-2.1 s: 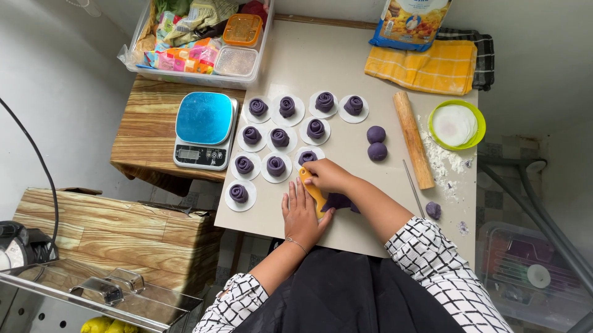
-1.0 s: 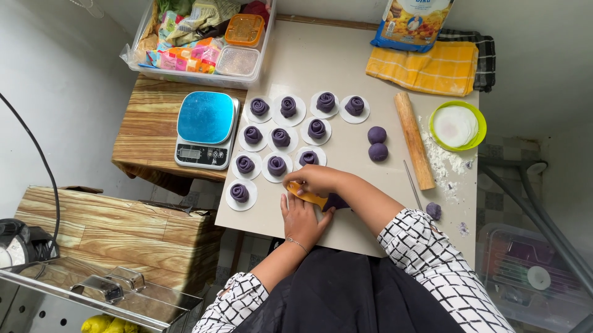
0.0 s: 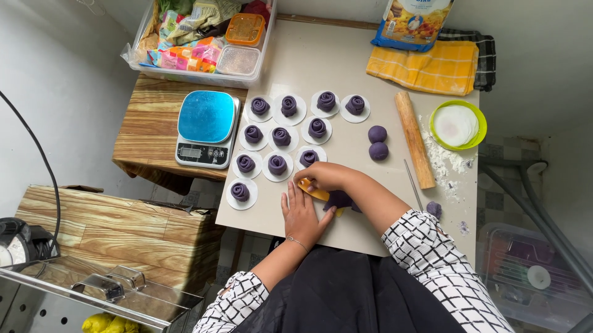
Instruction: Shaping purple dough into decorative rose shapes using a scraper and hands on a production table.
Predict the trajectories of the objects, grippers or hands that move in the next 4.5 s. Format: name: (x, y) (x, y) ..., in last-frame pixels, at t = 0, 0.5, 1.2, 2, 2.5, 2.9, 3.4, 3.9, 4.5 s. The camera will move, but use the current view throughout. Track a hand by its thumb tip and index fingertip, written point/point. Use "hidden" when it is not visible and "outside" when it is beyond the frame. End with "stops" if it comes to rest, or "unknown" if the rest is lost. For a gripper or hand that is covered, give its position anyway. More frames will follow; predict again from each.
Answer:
yellow plastic scraper: (318, 193) (320, 191) (323, 187) (329, 174) (332, 174) (330, 177) (348, 174) (411, 190) (418, 202)
flat purple dough petal: (339, 200) (339, 198) (342, 197) (342, 194) (342, 194) (342, 196) (346, 194) (348, 191) (352, 194)
left hand: (336, 209)/(307, 186) (336, 209)/(305, 184) (336, 209)/(304, 184) (335, 209)/(304, 185) (335, 209)/(303, 185) (334, 209)/(304, 184) (347, 203)/(337, 188) (350, 194)/(345, 187) (351, 194)/(350, 189)
right hand: (308, 187)/(295, 182) (311, 186)/(297, 179) (316, 180)/(302, 172) (324, 166)/(310, 161) (329, 168)/(319, 161) (327, 170)/(318, 164) (352, 166)/(346, 160) (429, 194)/(435, 193) (366, 190)/(359, 177)

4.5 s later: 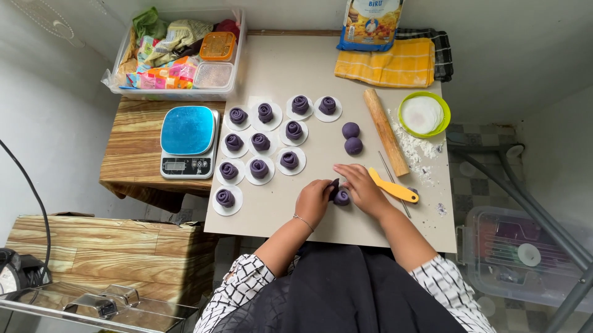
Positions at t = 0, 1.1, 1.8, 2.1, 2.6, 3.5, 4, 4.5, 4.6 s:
left hand: (331, 188)/(330, 184) (329, 187)/(327, 185) (329, 184)/(325, 177) (329, 187)/(329, 184) (339, 204)/(331, 208) (335, 212)/(339, 214) (334, 213)/(340, 214) (345, 213)/(346, 186) (344, 212)/(345, 186)
right hand: (344, 182)/(337, 170) (345, 181)/(342, 178) (350, 187)/(344, 183) (349, 189)/(344, 185) (352, 195)/(351, 194) (344, 213)/(352, 198) (343, 207)/(352, 199) (347, 207)/(353, 199) (349, 206)/(354, 200)

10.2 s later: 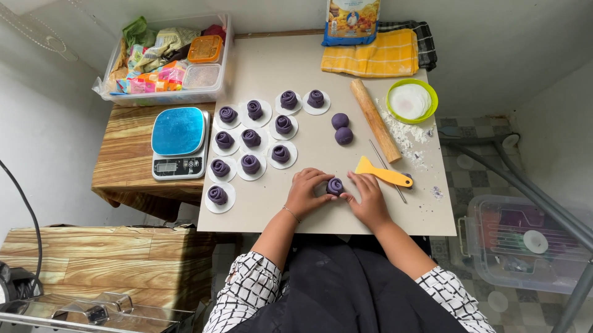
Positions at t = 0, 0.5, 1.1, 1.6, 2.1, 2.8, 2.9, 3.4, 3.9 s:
white paper circle: hidden hidden hidden hidden hidden (403, 99) (412, 93) (390, 130) (314, 183)
white paper circle: hidden hidden hidden hidden hidden (403, 102) (412, 95) (391, 135) (323, 200)
left hand: (337, 198)/(333, 177) (337, 195)/(334, 177) (336, 199)/(334, 178) (336, 191)/(332, 170) (388, 165)/(388, 149) (402, 165)/(397, 153) (400, 166)/(394, 155) (352, 158)/(345, 147) (308, 191)/(308, 193)
right hand: (340, 194)/(348, 175) (339, 194)/(340, 179) (341, 193)/(341, 186) (356, 179)/(355, 175) (415, 100)/(426, 96) (419, 98)/(422, 101) (421, 95)/(423, 96) (400, 126)/(399, 139) (328, 182)/(327, 193)

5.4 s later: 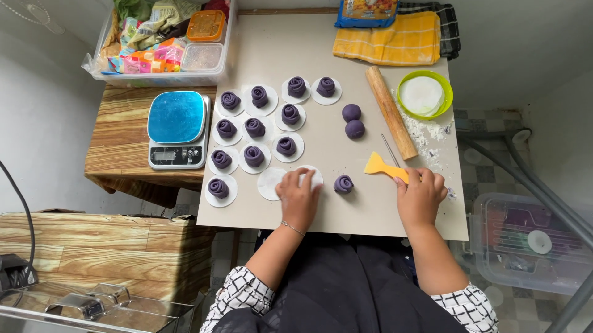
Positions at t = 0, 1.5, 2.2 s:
yellow plastic scraper: (390, 170) (365, 193) (325, 191)
purple dough rose: (344, 185) (341, 184) (303, 182)
left hand: (320, 187)/(314, 171) (345, 197)/(338, 176) (308, 192)/(301, 176)
right hand: (398, 180)/(408, 173) (375, 194)/(373, 191) (338, 192)/(336, 190)

